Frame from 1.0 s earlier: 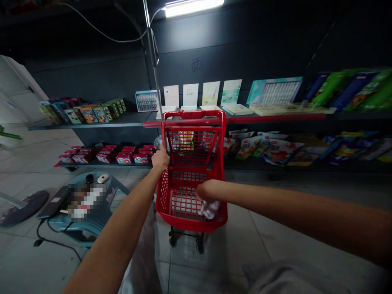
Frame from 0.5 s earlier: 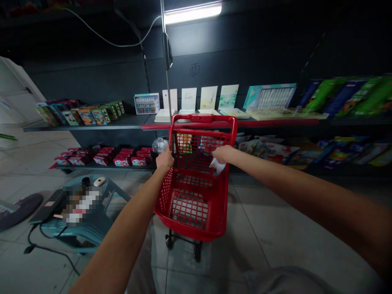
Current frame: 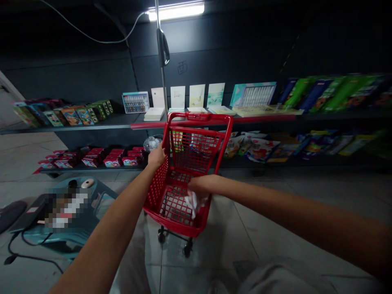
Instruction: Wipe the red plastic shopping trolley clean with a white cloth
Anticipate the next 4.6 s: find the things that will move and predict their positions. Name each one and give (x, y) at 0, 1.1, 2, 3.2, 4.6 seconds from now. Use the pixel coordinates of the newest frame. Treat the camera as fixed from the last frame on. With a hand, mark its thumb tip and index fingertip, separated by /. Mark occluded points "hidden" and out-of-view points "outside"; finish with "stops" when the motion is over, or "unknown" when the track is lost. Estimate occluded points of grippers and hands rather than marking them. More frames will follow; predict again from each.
red plastic shopping trolley: (187, 176) (184, 174) (189, 170) (206, 161) (207, 161)
white cloth: (194, 203) (205, 163) (203, 165) (203, 169) (170, 195)
left hand: (164, 150)/(163, 145) (187, 183)/(182, 186) (181, 202)/(178, 201) (173, 164)/(175, 180) (173, 166)/(173, 180)
right hand: (199, 200)/(195, 198) (209, 159)/(206, 158) (211, 162)/(208, 161) (203, 180)/(202, 166) (162, 202)/(163, 201)

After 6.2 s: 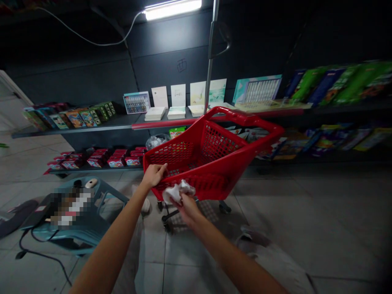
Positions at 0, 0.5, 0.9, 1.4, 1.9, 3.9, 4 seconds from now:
red plastic shopping trolley: (206, 159) (206, 158) (205, 157) (206, 156) (204, 155) (210, 167) (209, 168)
white cloth: (178, 192) (255, 159) (235, 177) (217, 183) (197, 189) (193, 178) (194, 181)
left hand: (167, 164)/(168, 176) (162, 162)/(160, 171) (186, 167)/(181, 174) (190, 169)/(184, 175) (185, 166)/(179, 175) (169, 188)/(173, 184) (191, 211)/(194, 205)
right hand: (177, 192)/(180, 187) (253, 159)/(269, 154) (238, 178)/(239, 171) unknown

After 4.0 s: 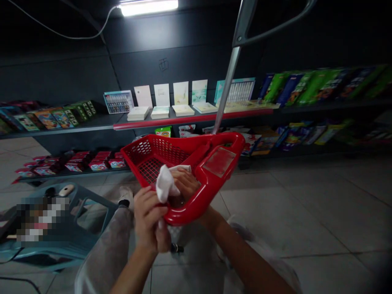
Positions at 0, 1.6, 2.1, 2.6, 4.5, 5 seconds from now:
red plastic shopping trolley: (181, 167) (166, 166) (165, 165) (165, 168) (163, 173) (160, 175)
white cloth: (167, 182) hidden (162, 196) (189, 203) hidden hidden
left hand: (160, 213)/(164, 206) (136, 211)/(148, 202) (137, 209)/(144, 198) (123, 213)/(131, 200) (74, 188)/(88, 196) (72, 170)/(76, 166)

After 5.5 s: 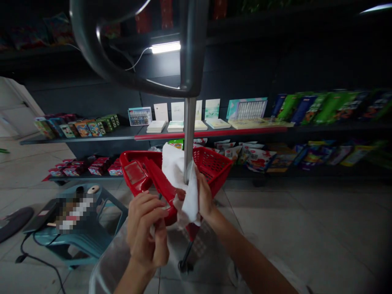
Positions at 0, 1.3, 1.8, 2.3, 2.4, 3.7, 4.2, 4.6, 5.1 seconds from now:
white cloth: (183, 181) hidden (206, 185) (204, 181) (202, 184) (216, 184) (200, 203) (219, 196) (204, 194)
left hand: (159, 218)/(166, 214) (147, 193)/(141, 184) (193, 186)/(192, 177) (182, 174)/(185, 172) (180, 170)/(183, 173) (213, 183)/(204, 186) (210, 188)/(205, 189) (210, 186)/(208, 178) (189, 173)/(186, 179)

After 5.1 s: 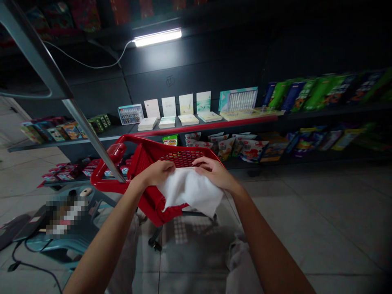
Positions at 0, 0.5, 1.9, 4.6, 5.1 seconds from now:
red plastic shopping trolley: (160, 173) (162, 174) (169, 167) (177, 166) (177, 166)
white cloth: (190, 189) (180, 185) (190, 172) (199, 175) (189, 176)
left hand: (174, 169)/(173, 176) (170, 170)/(169, 166) (162, 169)/(159, 170) (192, 163)/(194, 162) (186, 160)/(183, 155)
right hand: (195, 170)/(193, 166) (182, 170)/(179, 166) (188, 172)/(184, 166) (202, 164)/(195, 160) (202, 172)/(192, 167)

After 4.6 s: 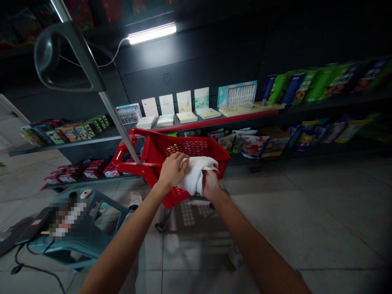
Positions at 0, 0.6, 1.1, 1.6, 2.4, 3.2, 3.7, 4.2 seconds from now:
white cloth: (197, 173) (187, 174) (194, 175) (197, 172) (191, 186) (181, 162) (173, 169) (167, 175)
left hand: (189, 161)/(191, 160) (183, 159)/(181, 153) (192, 169)/(190, 166) (181, 164)/(181, 162) (194, 174)/(196, 164) (168, 165)/(157, 168) (166, 161)/(156, 166) (172, 163)/(162, 164)
right hand: (200, 162)/(192, 158) (200, 170)/(190, 165) (196, 169)/(195, 161) (199, 180)/(199, 163) (196, 182)/(192, 169) (179, 171)/(171, 160) unknown

